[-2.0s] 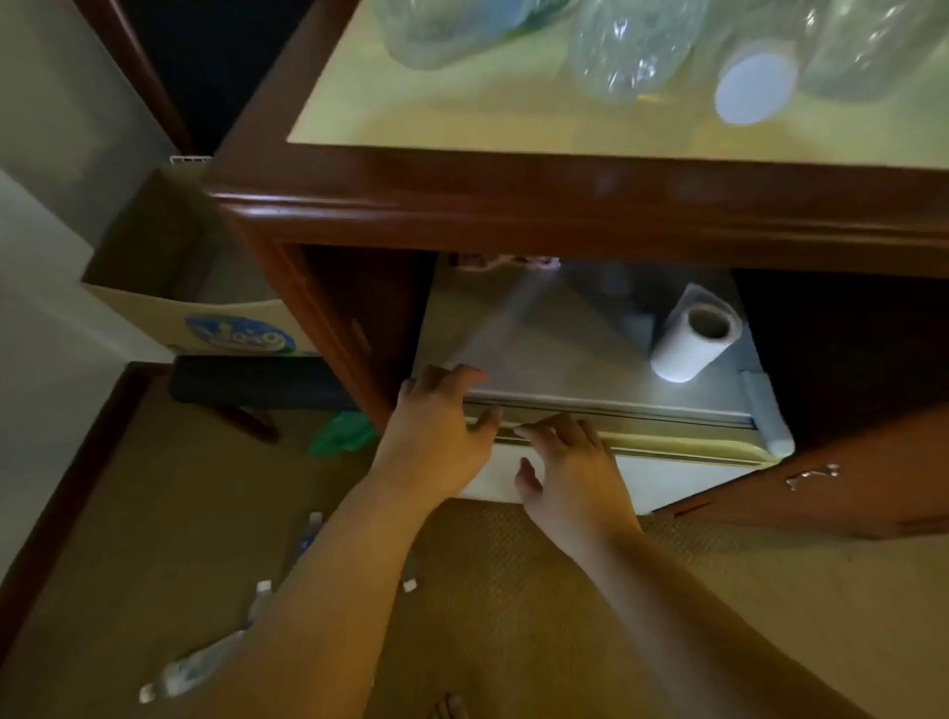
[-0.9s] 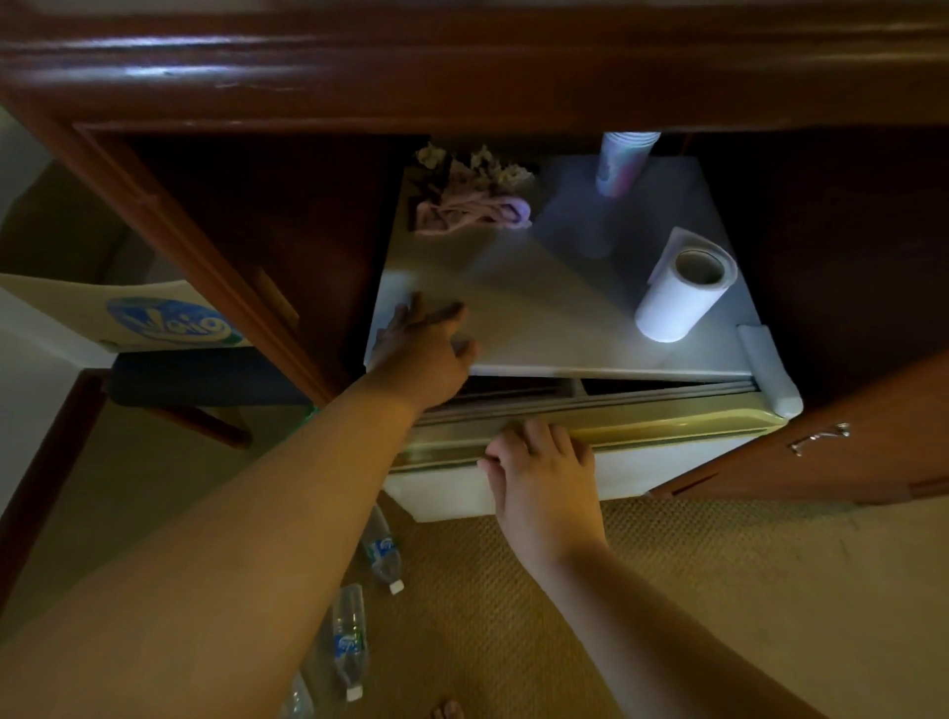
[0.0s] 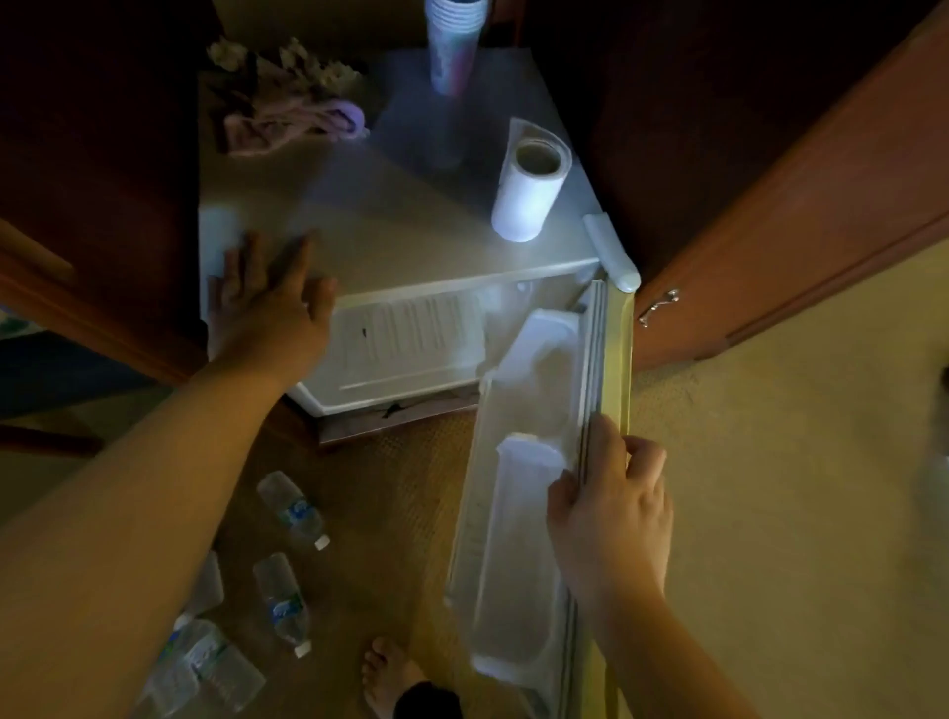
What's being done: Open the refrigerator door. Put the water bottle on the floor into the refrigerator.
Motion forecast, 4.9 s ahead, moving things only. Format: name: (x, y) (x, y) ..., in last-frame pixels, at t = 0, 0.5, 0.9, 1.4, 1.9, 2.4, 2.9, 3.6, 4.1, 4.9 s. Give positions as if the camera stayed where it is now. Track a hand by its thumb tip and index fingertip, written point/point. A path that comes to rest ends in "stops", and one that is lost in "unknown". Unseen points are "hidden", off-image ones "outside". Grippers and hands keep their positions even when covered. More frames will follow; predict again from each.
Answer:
mini refrigerator door: (556, 511) (646, 510) (712, 470) (731, 450) (734, 443) (547, 385) stops
left hand: (323, 284)/(305, 236) (320, 284)/(305, 242) (321, 283)/(303, 242) (324, 282)/(304, 243) (320, 283)/(301, 243) (324, 375)/(292, 332) (257, 649)/(232, 631) outside (224, 670)/(192, 688) (240, 654)/(221, 671)
right hand: (570, 483)/(602, 423) (672, 468)/(704, 428) (736, 441)/(745, 392) (758, 432)/(760, 374) (735, 417)/(756, 370) (550, 407)/(571, 335) (337, 555)/(304, 490) (269, 668)/(229, 659) (291, 662)/(266, 680) (288, 635)/(265, 647)

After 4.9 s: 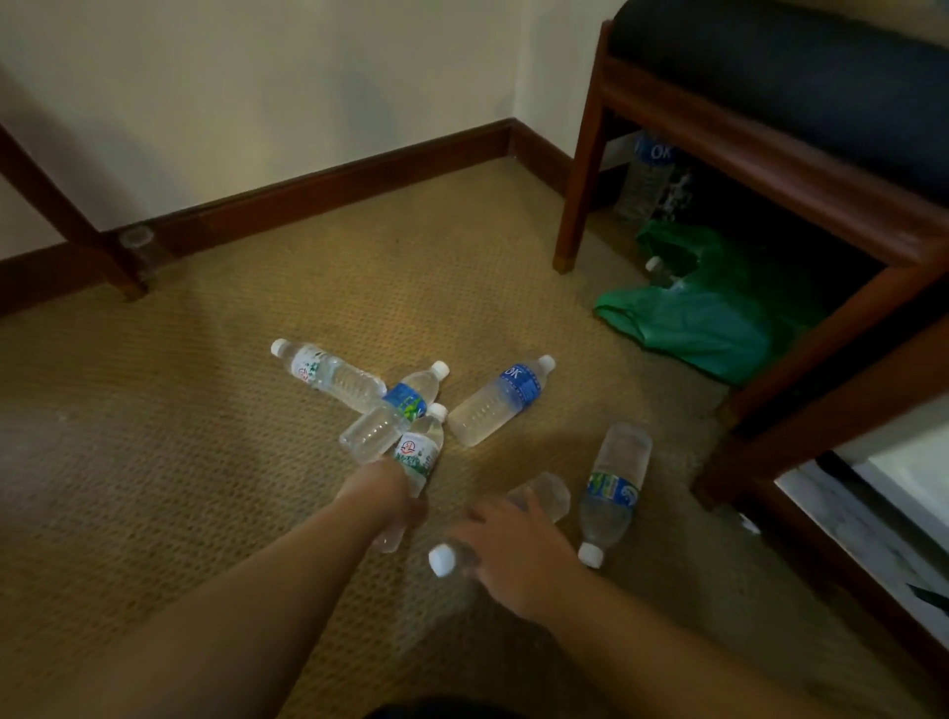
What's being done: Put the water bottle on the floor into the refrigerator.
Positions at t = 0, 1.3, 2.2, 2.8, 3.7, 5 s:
water bottle with white and green label: (409, 474) outside outside outside outside outside
water bottle with blue and green label: (504, 522) outside outside outside outside outside
left hand: (422, 499)/(394, 484) outside outside outside outside outside
right hand: (470, 562)/(448, 532) outside outside outside outside outside

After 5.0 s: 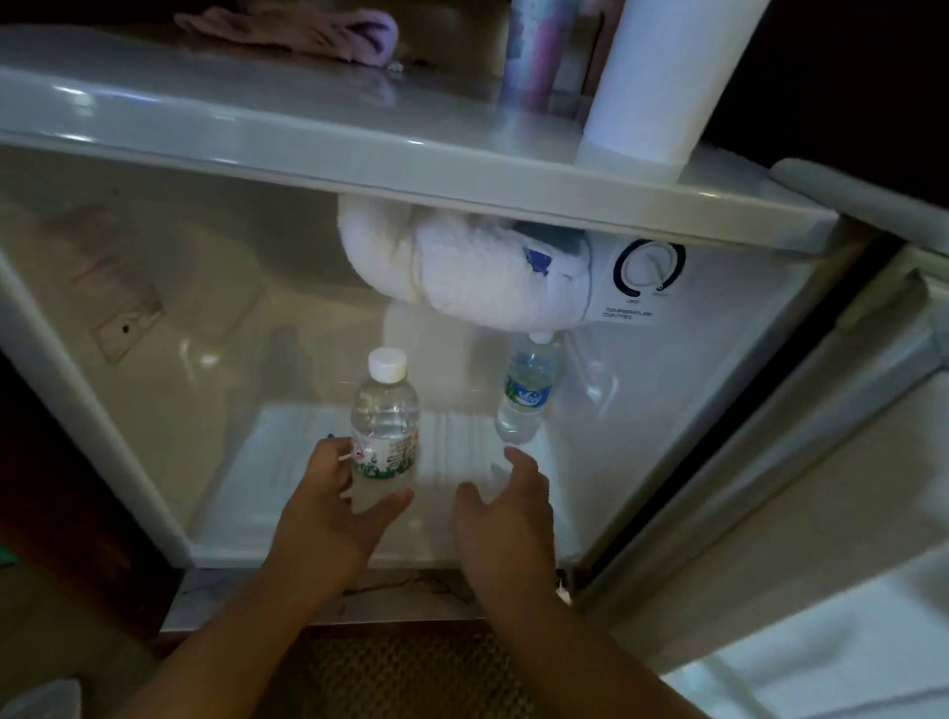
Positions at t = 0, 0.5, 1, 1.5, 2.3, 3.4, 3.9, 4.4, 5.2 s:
water bottle with white and green label: (384, 442) (478, 395) (490, 379) (481, 377) stops
water bottle with blue and green label: outside outside outside outside outside outside outside outside (278, 502)
left hand: (413, 496)/(375, 452) (493, 434)/(458, 398) (499, 413)/(466, 379) (501, 423)/(447, 373) outside outside outside outside outside
right hand: (466, 479)/(508, 442) (445, 591)/(459, 508) (440, 620)/(451, 522) (430, 619)/(451, 523) outside/(119, 702) outside outside outside (258, 438)/(276, 423)

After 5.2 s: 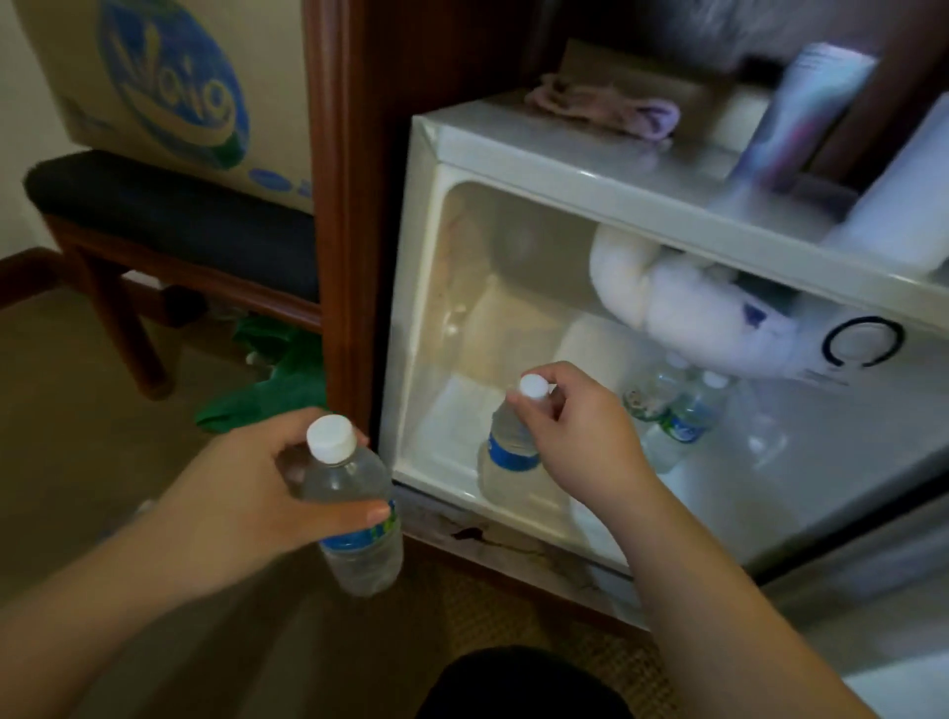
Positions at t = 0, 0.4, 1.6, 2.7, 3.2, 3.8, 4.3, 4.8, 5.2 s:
water bottle with blue and green label: (513, 440) (577, 404) (594, 390) (607, 383) stops
water bottle with blue and green label: (353, 508) (482, 471) (415, 504) (515, 418) (551, 382) (574, 369) (573, 370) (565, 357) (565, 357)
left hand: (372, 525)/(367, 461) (493, 488)/(473, 431) (435, 523)/(421, 454) (525, 412)/(501, 377) (563, 367)/(538, 348) (590, 360)/(569, 332) (584, 378)/(561, 326) (455, 497)/(464, 485) outside
right hand: (516, 392)/(524, 386) (591, 358)/(597, 364) (615, 333)/(647, 342) (524, 492)/(532, 457) (521, 494)/(531, 460) (521, 491)/(531, 456) (522, 490)/(531, 454) (520, 494)/(527, 465) (282, 552)/(287, 541)

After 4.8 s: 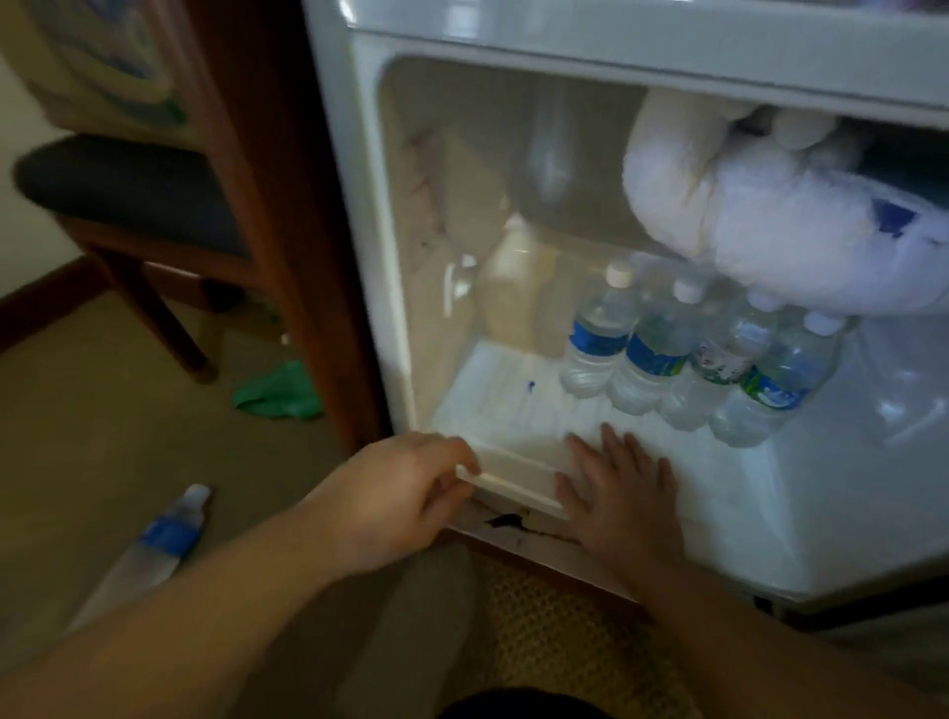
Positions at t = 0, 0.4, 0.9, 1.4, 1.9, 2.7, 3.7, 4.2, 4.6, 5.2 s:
water bottle with blue OK label: (148, 556) (148, 556) (148, 556) (147, 566) (169, 568) (248, 585) (519, 349) (539, 303) (547, 316) (550, 323)
water bottle with white and green label: hidden outside outside outside outside (5, 665) (300, 405) (374, 446) (368, 434) (411, 422)
left hand: (470, 492)/(481, 477) outside outside outside (16, 654)/outside (104, 611)/(75, 584) (368, 452)/(359, 311) (441, 464)/(425, 363) (432, 453)/(414, 357) (463, 432)/(437, 352)
right hand: (563, 479)/(574, 443) (260, 563)/(277, 545) (125, 560)/(135, 518) (83, 584)/(117, 529) (124, 579)/(193, 488) (190, 572)/(237, 501) (476, 340)/(519, 289) (519, 303)/(550, 253) (538, 312)/(574, 256) (544, 324)/(571, 245)

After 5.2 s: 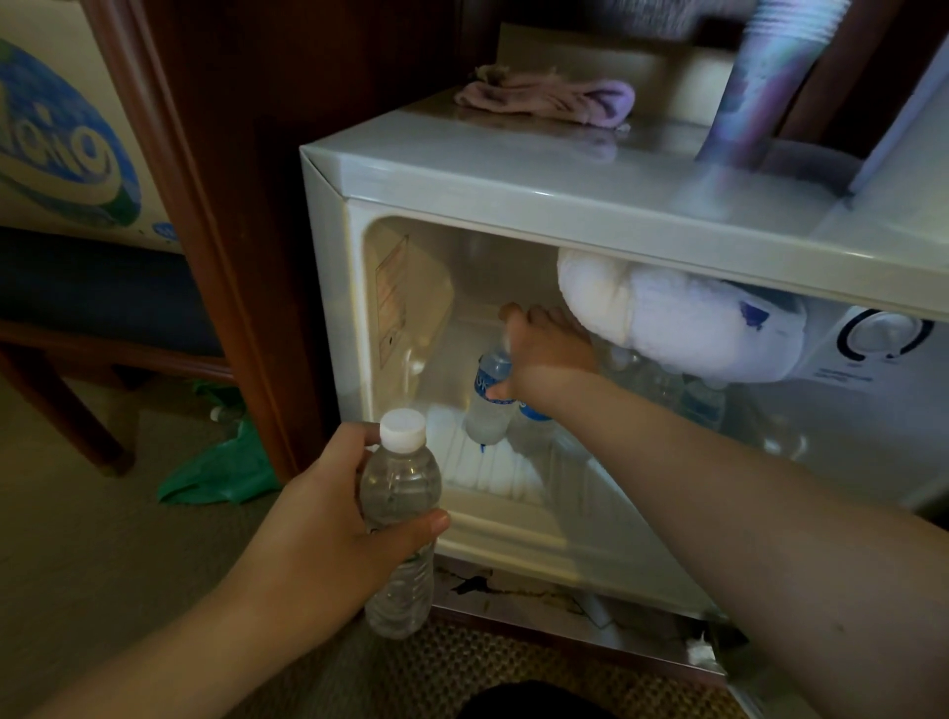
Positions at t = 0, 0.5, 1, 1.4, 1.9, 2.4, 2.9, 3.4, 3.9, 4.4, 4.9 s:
water bottle with white and green label: (400, 525) (437, 447) (463, 400) (470, 388) (474, 377) (466, 377) (460, 375) (462, 370) (459, 375) (459, 375) hidden
left hand: (445, 523)/(413, 449) (479, 447)/(431, 392) (496, 396)/(451, 358) (488, 376)/(456, 339) (489, 378)/(447, 348) (483, 399)/(416, 361) (470, 399)/(435, 395) (468, 401)/(428, 394) (512, 478)/(477, 445) (471, 490)/(451, 455) unknown
right hand: (492, 394)/(509, 322) (506, 419)/(523, 384) (529, 539)/(536, 489) (529, 538)/(536, 489) (530, 539)/(536, 491) (531, 539)/(539, 487) (531, 539)/(537, 489) (529, 540)/(536, 489) (528, 538)/(537, 488) (515, 514)/(541, 454) unknown

